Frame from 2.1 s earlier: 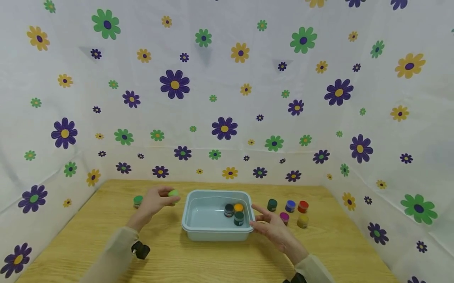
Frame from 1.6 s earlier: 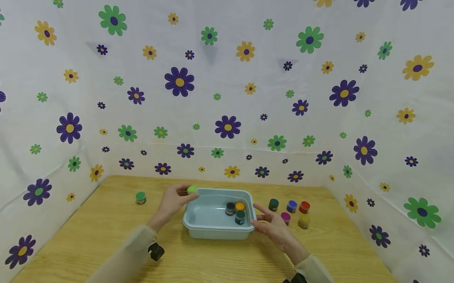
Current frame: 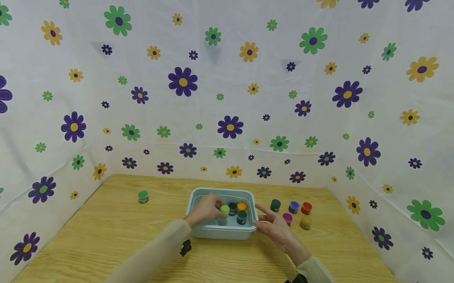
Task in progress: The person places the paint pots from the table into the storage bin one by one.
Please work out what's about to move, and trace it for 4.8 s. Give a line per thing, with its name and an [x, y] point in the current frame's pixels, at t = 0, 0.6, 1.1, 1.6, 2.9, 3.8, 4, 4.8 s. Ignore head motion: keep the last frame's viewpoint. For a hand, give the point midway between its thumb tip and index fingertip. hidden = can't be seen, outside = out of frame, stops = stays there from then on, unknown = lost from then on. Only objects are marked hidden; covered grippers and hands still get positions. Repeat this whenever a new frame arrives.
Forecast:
lime green paint pot: [224, 211] [228, 216] stops
left hand: [228, 211] [231, 215] [232, 216] [232, 214] [224, 198] [197, 182] [193, 183] [168, 181]

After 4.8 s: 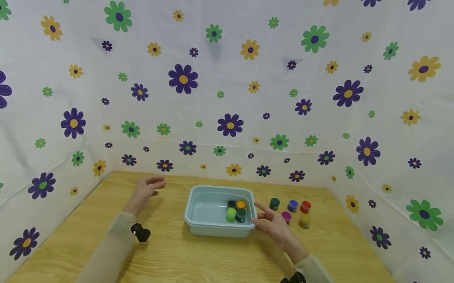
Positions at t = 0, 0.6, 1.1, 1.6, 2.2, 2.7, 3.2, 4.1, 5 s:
green paint pot: [143, 194] [143, 194] [143, 193] [145, 194] [166, 181] [181, 178] [192, 179] [217, 196] [220, 205]
left hand: [168, 178] [151, 179] [150, 188] [151, 190] [172, 178] [187, 175] [198, 177] [221, 196] [223, 203]

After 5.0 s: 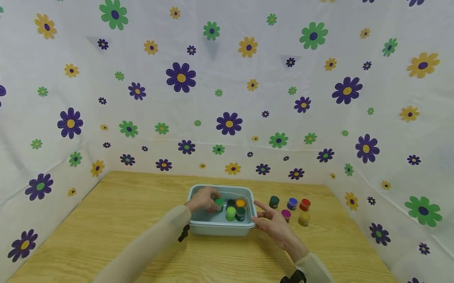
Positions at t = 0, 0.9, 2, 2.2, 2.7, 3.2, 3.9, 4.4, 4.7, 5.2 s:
magenta paint pot: [286, 215] [286, 215] [286, 215] [286, 215] [286, 215] [286, 215] [280, 217] [278, 215] [272, 212] [265, 203]
left hand: [222, 202] [222, 201] [202, 188] [197, 190] [194, 199] stops
right hand: [254, 207] [254, 206] [259, 206] [263, 206] [281, 201] [284, 207] [277, 212] [276, 212] [269, 207] [261, 200]

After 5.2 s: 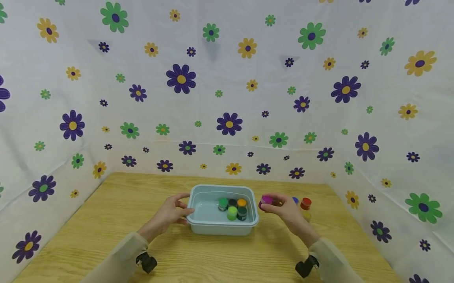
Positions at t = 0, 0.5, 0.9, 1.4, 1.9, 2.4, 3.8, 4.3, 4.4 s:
magenta paint pot: [266, 202] [245, 203] [232, 203] [226, 207] [224, 210] stops
right hand: [262, 199] [242, 200] [229, 201] [223, 204] [222, 208] [222, 209] [231, 198] [248, 195] [251, 194]

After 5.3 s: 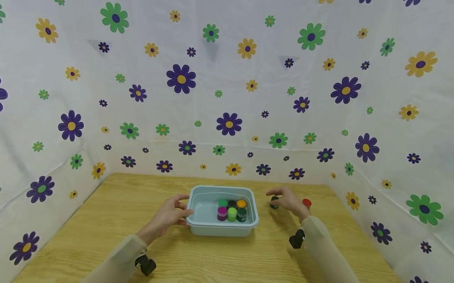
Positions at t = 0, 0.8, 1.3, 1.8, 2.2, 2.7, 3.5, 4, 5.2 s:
dark teal paint pot: [275, 202] [269, 208] [267, 205] [261, 196] [256, 191] [236, 194] [221, 205] [218, 204] [214, 207]
right hand: [269, 196] [266, 204] [265, 201] [259, 192] [253, 188] [235, 192] [220, 202] [217, 203] [213, 205]

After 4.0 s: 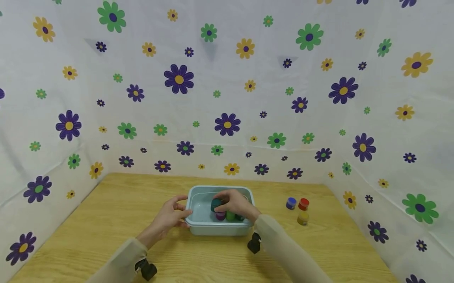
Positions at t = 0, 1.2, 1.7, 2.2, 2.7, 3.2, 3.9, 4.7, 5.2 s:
right hand: [215, 203] [211, 205] [214, 202] [218, 201] [226, 198] [242, 196] [266, 196] [293, 204] [297, 213]

